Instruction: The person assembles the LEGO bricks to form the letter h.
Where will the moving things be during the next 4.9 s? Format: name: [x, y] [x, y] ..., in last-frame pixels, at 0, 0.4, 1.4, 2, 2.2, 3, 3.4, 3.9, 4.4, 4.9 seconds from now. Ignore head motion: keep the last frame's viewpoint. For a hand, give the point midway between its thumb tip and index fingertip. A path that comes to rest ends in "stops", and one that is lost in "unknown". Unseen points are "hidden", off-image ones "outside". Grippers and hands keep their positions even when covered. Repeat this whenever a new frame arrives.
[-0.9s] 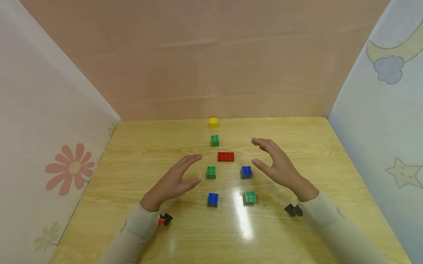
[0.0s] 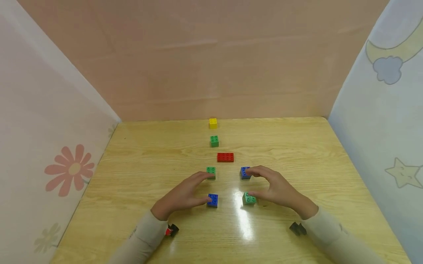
green square LEGO brick: [249, 199] [249, 199] [249, 199] [249, 198] [249, 199] [251, 198] [247, 198] [241, 196] [235, 194] [229, 194]
left hand: [215, 189] [219, 191] [218, 201] stops
right hand: [252, 184] [249, 193] [250, 199] [251, 200] [251, 201] [254, 202] [251, 201] [243, 199] [238, 198] [231, 198]

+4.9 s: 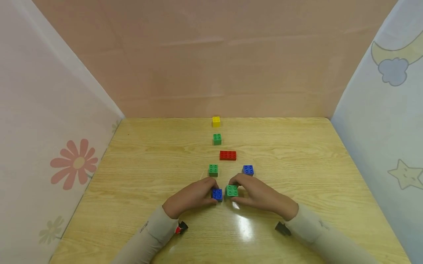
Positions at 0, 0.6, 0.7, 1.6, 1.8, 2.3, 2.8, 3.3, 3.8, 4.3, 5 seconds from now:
green square LEGO brick: [232, 191] [223, 191] [221, 191] [219, 192] stops
left hand: [221, 199] [220, 200] [220, 200] [221, 200] [221, 199] [221, 199] [219, 195] [219, 194] stops
right hand: [234, 196] [224, 195] [223, 195] [220, 196] [220, 196] [221, 196] [220, 196] [220, 195] [221, 193] stops

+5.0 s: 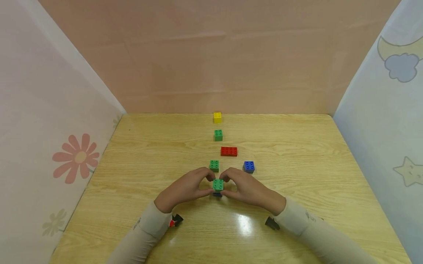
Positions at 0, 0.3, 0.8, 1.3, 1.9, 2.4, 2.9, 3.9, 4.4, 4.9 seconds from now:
right hand: [223, 189] [223, 190] [223, 189] [224, 189] [224, 190] [224, 190] [224, 191] [241, 172] [248, 167] [252, 167]

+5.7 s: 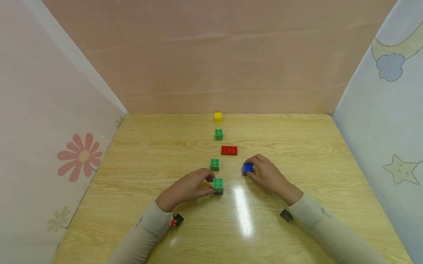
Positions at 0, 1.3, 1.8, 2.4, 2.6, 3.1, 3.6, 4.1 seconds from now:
blue square LEGO brick: [247, 169] [232, 186] stops
right hand: [250, 170] [234, 189] [234, 190] [235, 190] [235, 190] [235, 191] [235, 186] [230, 166]

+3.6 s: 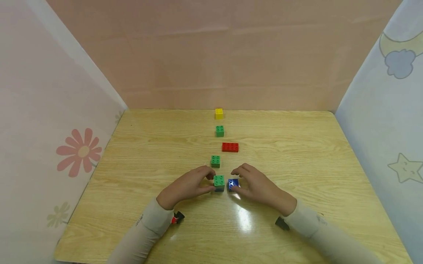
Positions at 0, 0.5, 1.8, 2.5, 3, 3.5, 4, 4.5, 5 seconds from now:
green square LEGO brick: [215, 161] [215, 161] [216, 160] [221, 160] [230, 167] [232, 175] [234, 178] stops
right hand: [235, 184] [230, 163] [223, 162] [227, 162] [236, 170] [240, 177] [241, 180] stops

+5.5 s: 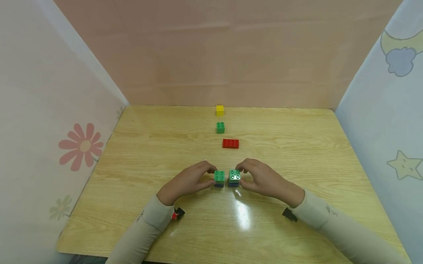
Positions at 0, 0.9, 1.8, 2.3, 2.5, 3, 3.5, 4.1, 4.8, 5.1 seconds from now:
left hand: [218, 180] [222, 177] [233, 177] [233, 178] [233, 178] [233, 178] [232, 179] [232, 179] [231, 177] [230, 175]

